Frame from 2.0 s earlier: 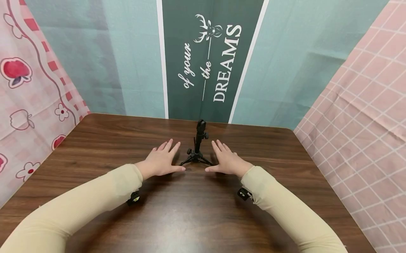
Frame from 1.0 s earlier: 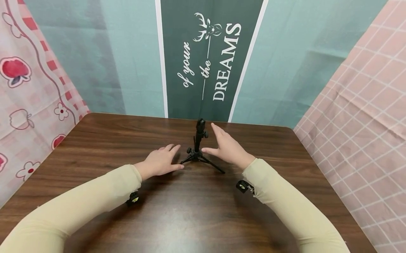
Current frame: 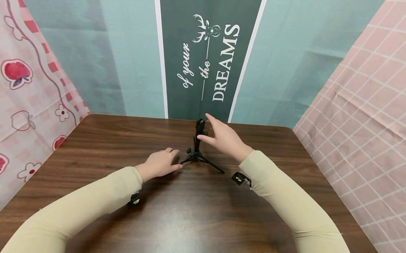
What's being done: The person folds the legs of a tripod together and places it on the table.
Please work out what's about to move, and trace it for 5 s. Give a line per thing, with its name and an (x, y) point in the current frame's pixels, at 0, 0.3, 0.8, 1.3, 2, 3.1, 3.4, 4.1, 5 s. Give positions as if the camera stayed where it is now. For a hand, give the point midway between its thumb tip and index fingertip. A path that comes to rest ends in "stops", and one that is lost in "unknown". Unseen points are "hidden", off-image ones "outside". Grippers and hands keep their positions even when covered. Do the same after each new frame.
left hand: (183, 160) (183, 161) (187, 163) (188, 164) (190, 163) stops

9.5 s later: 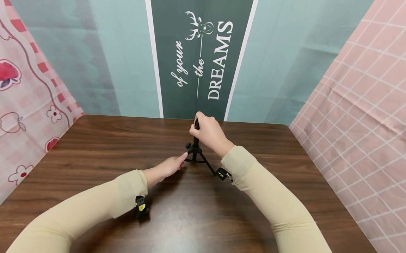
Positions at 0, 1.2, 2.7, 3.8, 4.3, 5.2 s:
left hand: (188, 161) (183, 169) (189, 170) (193, 157) (191, 160) (191, 165)

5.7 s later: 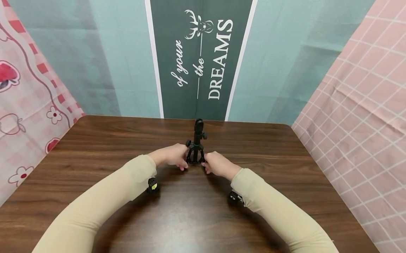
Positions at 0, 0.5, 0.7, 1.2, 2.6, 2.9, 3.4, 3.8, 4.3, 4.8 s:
left hand: (192, 165) (192, 166) (192, 166) (192, 165) (190, 164) (184, 161) (185, 153) (183, 152) (180, 151) (180, 148)
right hand: (207, 168) (206, 168) (206, 167) (205, 167) (200, 124) (206, 123) (214, 124) (218, 128) (221, 135) (223, 138)

